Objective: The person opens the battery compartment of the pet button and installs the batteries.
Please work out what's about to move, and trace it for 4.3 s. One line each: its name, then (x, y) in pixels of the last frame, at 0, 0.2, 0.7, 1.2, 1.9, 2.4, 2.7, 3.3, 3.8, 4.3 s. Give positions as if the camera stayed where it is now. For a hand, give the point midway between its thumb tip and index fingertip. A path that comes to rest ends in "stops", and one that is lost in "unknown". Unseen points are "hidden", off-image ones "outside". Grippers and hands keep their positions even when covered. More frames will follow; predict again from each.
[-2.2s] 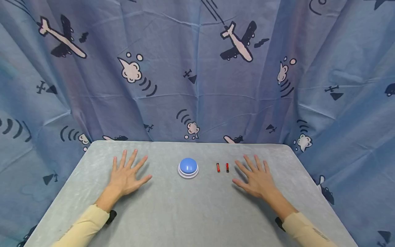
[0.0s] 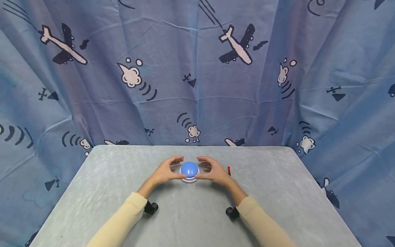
blue and white pet button: (189, 172) (189, 172) (190, 171) (190, 171) (191, 172) (194, 172) (196, 172) (198, 169) (197, 166) (195, 166)
left hand: (191, 166) (194, 166) (195, 169) (195, 168) (198, 169) (200, 169) (203, 170) (204, 166) stops

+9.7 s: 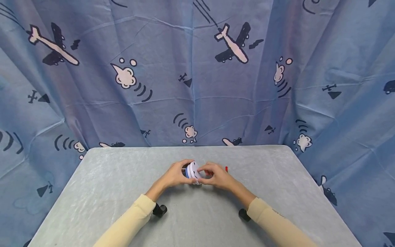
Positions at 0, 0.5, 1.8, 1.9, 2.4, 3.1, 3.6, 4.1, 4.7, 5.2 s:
white battery cover: (197, 174) (197, 175) (198, 174) (199, 174) (204, 171) (224, 173) (230, 180) (227, 187) stops
left hand: (202, 170) (202, 170) (202, 170) (202, 170) (201, 170) (198, 171) (196, 172) stops
right hand: (204, 176) (206, 177) (207, 176) (209, 175) (215, 172) (233, 175) (240, 181) (239, 185) (229, 173) (225, 171)

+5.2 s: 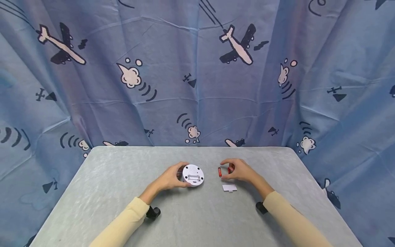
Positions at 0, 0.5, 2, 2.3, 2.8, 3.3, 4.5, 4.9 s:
red and black battery: (220, 172) (220, 172) (211, 174) (204, 174) (197, 175) stops
right hand: (227, 171) (226, 173) (217, 175) (210, 175) (204, 176) stops

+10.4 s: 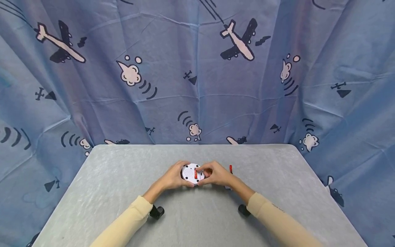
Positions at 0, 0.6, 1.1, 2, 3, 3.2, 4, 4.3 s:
red and black battery: (231, 169) (231, 169) (231, 169) (231, 170) (225, 169) (220, 170) (203, 171) (199, 174)
right hand: (203, 177) (209, 173) (231, 171) (236, 171) (231, 171) (226, 171) (210, 172) (206, 175)

